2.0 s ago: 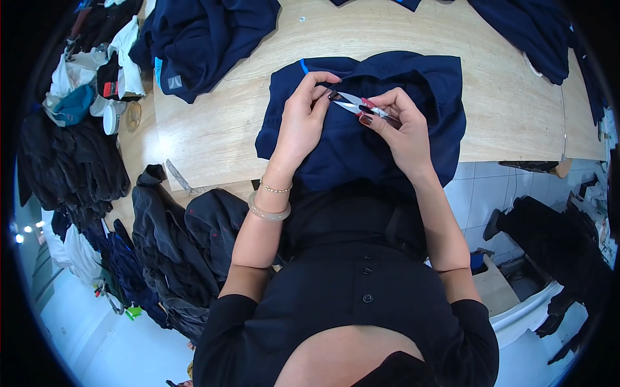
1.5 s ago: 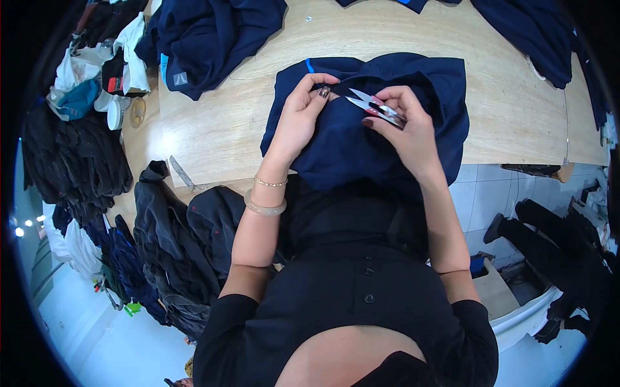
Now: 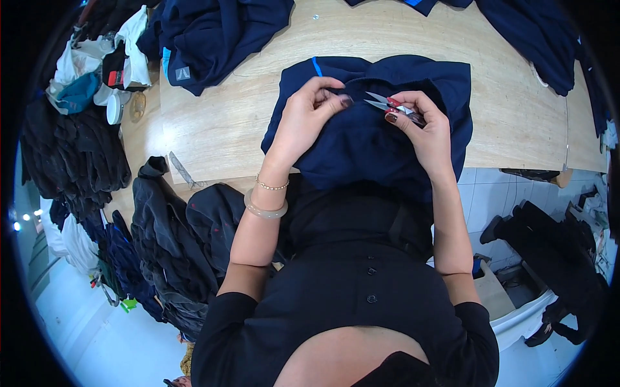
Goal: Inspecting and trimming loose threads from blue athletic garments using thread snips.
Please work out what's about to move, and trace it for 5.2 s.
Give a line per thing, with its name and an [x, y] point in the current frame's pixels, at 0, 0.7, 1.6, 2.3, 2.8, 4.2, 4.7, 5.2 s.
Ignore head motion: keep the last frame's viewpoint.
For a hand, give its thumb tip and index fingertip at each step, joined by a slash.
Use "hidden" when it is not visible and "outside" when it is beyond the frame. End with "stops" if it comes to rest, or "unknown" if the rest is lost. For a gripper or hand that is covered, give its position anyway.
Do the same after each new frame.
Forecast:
red-handled thread snips: [394, 107] [385, 112] [384, 114] [377, 109] [423, 89] [408, 120] [433, 135] [457, 85]
navy athletic garment with blue stripe: [368, 128] [369, 128] [370, 126] [369, 126] [372, 125] [376, 126] [375, 116] [376, 115]
left hand: [342, 102]/[343, 94] [349, 116]/[349, 90] [339, 95]/[338, 91] [346, 92]/[336, 76] [252, 68]/[250, 58] [331, 144]/[341, 122] [285, 120]/[311, 99] [347, 92]/[351, 77]
right hand: [388, 116]/[391, 102] [381, 120]/[388, 105] [383, 121]/[387, 110] [376, 117]/[381, 106] [424, 93]/[416, 82] [398, 138]/[399, 134] [442, 123]/[423, 93] [432, 72]/[421, 67]

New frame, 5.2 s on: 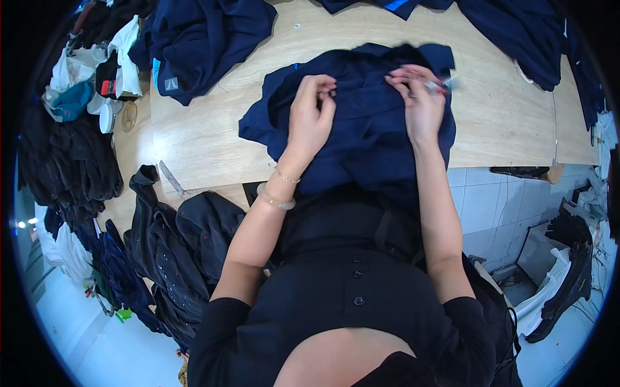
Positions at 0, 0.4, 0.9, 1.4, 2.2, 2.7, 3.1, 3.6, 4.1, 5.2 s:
red-handled thread snips: [438, 87] [443, 109] [445, 109] [445, 109] [444, 109] [442, 107] [427, 101] [383, 90] [381, 90] [376, 85]
left hand: [329, 99]/[333, 84] [352, 117]/[355, 100] [345, 109]/[333, 81] [286, 95]/[284, 84] [288, 90]/[295, 81] [344, 109]/[338, 106] [344, 100]/[345, 98] [339, 92]/[339, 92] [342, 87]/[342, 89] [342, 87]/[342, 91]
right hand: [413, 76]/[402, 72] [423, 94]/[414, 90] [423, 94]/[414, 90] [425, 94]/[414, 91] [423, 93]/[413, 90] [421, 93]/[411, 89] [414, 91]/[405, 90] [383, 90]/[398, 85] [381, 90]/[394, 88] [377, 88]/[387, 80]

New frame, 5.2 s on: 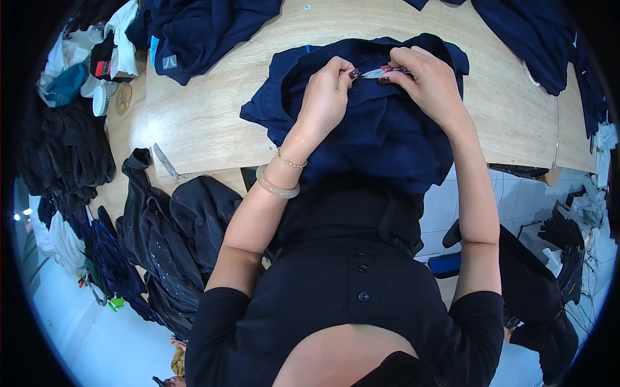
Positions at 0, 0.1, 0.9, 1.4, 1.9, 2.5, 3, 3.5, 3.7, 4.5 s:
red-handled thread snips: [386, 72] [387, 72] [383, 74] [411, 70] [413, 77] [390, 91] [381, 92] [369, 94] [368, 93] [411, 79]
left hand: [350, 71]/[349, 75] [349, 71]/[349, 75] [349, 72]/[347, 76] [366, 144]/[365, 146] [382, 153]/[392, 140] [347, 111]/[341, 87] [339, 98]/[340, 92] [334, 96]/[337, 92] [333, 96]/[337, 92] [344, 106]/[345, 88]
right hand: [386, 75]/[397, 67] [387, 75]/[398, 67] [385, 75]/[394, 68] [408, 70]/[408, 76] [418, 73]/[408, 75] [379, 96]/[386, 83] [382, 99]/[380, 82] [372, 100]/[368, 83] [370, 101]/[366, 83] [421, 75]/[396, 63]

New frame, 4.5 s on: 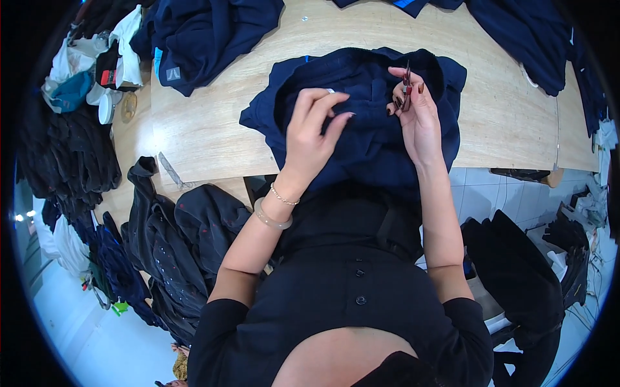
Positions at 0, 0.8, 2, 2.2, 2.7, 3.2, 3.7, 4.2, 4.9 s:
red-handled thread snips: [407, 87] [399, 106] [377, 117] [380, 119] [372, 115] [371, 117] [395, 102] [378, 108] [376, 110]
left hand: [342, 116]/[342, 99] [337, 102]/[340, 93] [339, 95]/[339, 93] [339, 96]/[340, 94] [340, 96]/[341, 94] [338, 97]/[340, 96] [349, 115]/[346, 102] [351, 126]/[346, 101] [349, 125]/[339, 102]
right hand: [416, 83]/[391, 72] [391, 112]/[404, 111] [379, 125]/[395, 121] [380, 127]/[398, 124] [374, 120]/[390, 119] [376, 123]/[390, 121] [400, 109]/[404, 112] [379, 115]/[391, 111] [374, 115]/[389, 114]

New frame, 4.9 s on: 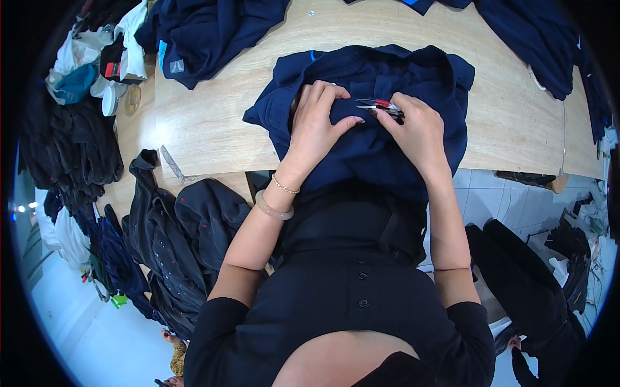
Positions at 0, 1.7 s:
left hand: [354, 122]/[344, 97] [343, 106]/[340, 101]
right hand: [380, 112]/[395, 112] [385, 111]/[400, 99]

